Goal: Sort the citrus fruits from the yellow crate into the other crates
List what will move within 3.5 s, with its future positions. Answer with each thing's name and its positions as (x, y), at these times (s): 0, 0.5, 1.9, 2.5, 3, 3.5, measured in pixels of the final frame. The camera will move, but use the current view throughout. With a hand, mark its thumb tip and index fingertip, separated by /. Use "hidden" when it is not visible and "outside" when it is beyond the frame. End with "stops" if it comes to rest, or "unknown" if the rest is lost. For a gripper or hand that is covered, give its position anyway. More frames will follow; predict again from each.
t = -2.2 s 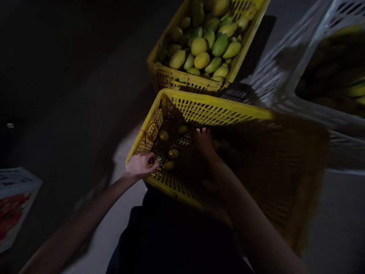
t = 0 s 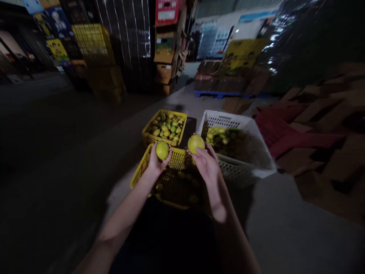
yellow-green lemon: (163, 150) (172, 151) (169, 155) (170, 154) (167, 147) (164, 153)
yellow lemon with green tinge: (196, 144) (190, 149) (188, 158) (187, 151) (174, 151) (182, 152)
left hand: (158, 143)/(165, 144) (165, 142)/(172, 143) (166, 142)/(170, 144) (168, 145)/(174, 140) (163, 142)/(169, 139) (162, 141)/(163, 144)
right hand: (195, 148)/(200, 145) (192, 152)/(196, 149) (193, 146)/(188, 151) (192, 147)/(189, 145) (166, 156)/(176, 144) (177, 159)/(187, 145)

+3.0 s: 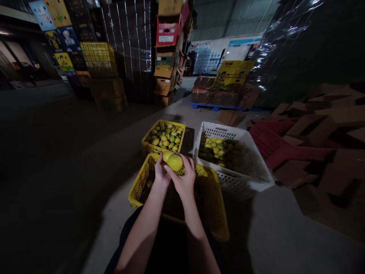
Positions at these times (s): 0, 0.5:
yellow-green lemon: (167, 157) (165, 164)
yellow lemon with green tinge: (175, 162) (184, 163)
right hand: (167, 166)/(176, 154) (179, 170)/(188, 156)

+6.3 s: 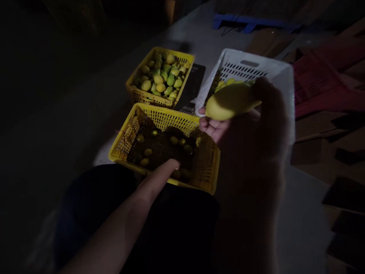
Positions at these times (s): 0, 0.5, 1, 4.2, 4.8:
elongated pale yellow lemon: (231, 101) (250, 97) (269, 118) (194, 136) (206, 173)
oval yellow lemon: hidden hidden (194, 113) (157, 119) (145, 153)
right hand: (257, 81)/(232, 90) (278, 72)/(265, 81) (341, 79)/(285, 97) (210, 117)/(200, 117) (243, 141)/(200, 159)

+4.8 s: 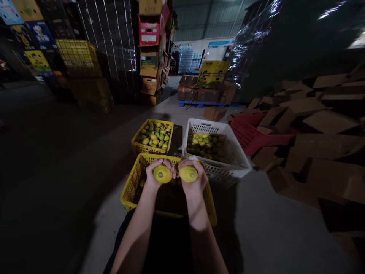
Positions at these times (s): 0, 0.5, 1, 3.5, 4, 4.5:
elongated pale yellow lemon: (189, 174) (182, 162) (182, 164) hidden hidden hidden
oval yellow lemon: (163, 174) (160, 160) (161, 158) (173, 193) hidden hidden
left hand: (161, 155)/(163, 166) (154, 151)/(161, 149) (154, 154)/(161, 151) (173, 177)/(174, 180) (175, 154)/(176, 156) (141, 195)/(138, 199)
right hand: (195, 160)/(186, 169) (189, 158)/(187, 158) (188, 158)/(186, 158) (180, 173)/(178, 173) (205, 160)/(199, 158) (196, 196)/(194, 197)

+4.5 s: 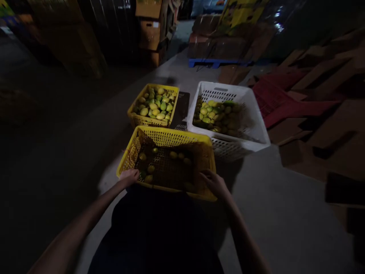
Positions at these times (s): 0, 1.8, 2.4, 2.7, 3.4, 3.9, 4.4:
small yellow lemon: (151, 169) hidden (164, 139) (168, 104) (161, 122) (157, 121) (153, 122)
large green-yellow lemon: (189, 186) (182, 176) (188, 167) (210, 111) (190, 125) (183, 128) (175, 129)
right hand: (198, 172)/(197, 173) (177, 179)/(184, 172) (180, 168)/(191, 164) (191, 118)/(215, 105) (179, 131)/(199, 116) (198, 119)/(177, 125) (188, 119)/(169, 127)

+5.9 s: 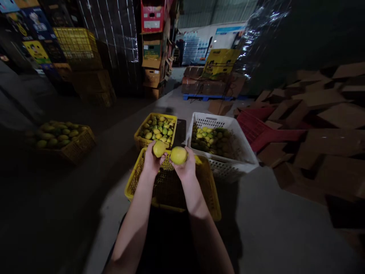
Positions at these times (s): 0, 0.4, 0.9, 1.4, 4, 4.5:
large green-yellow lemon: (179, 155) (183, 158) (184, 157) (184, 155) hidden (224, 134)
left hand: (155, 141)/(162, 143) (159, 144)/(165, 148) (158, 145)/(168, 145) (158, 142)/(170, 146) (149, 187)/(148, 190) (143, 193)/(144, 192)
right hand: (186, 145)/(181, 149) (187, 145)/(180, 149) (194, 144)/(183, 148) (190, 145)/(185, 149) unknown

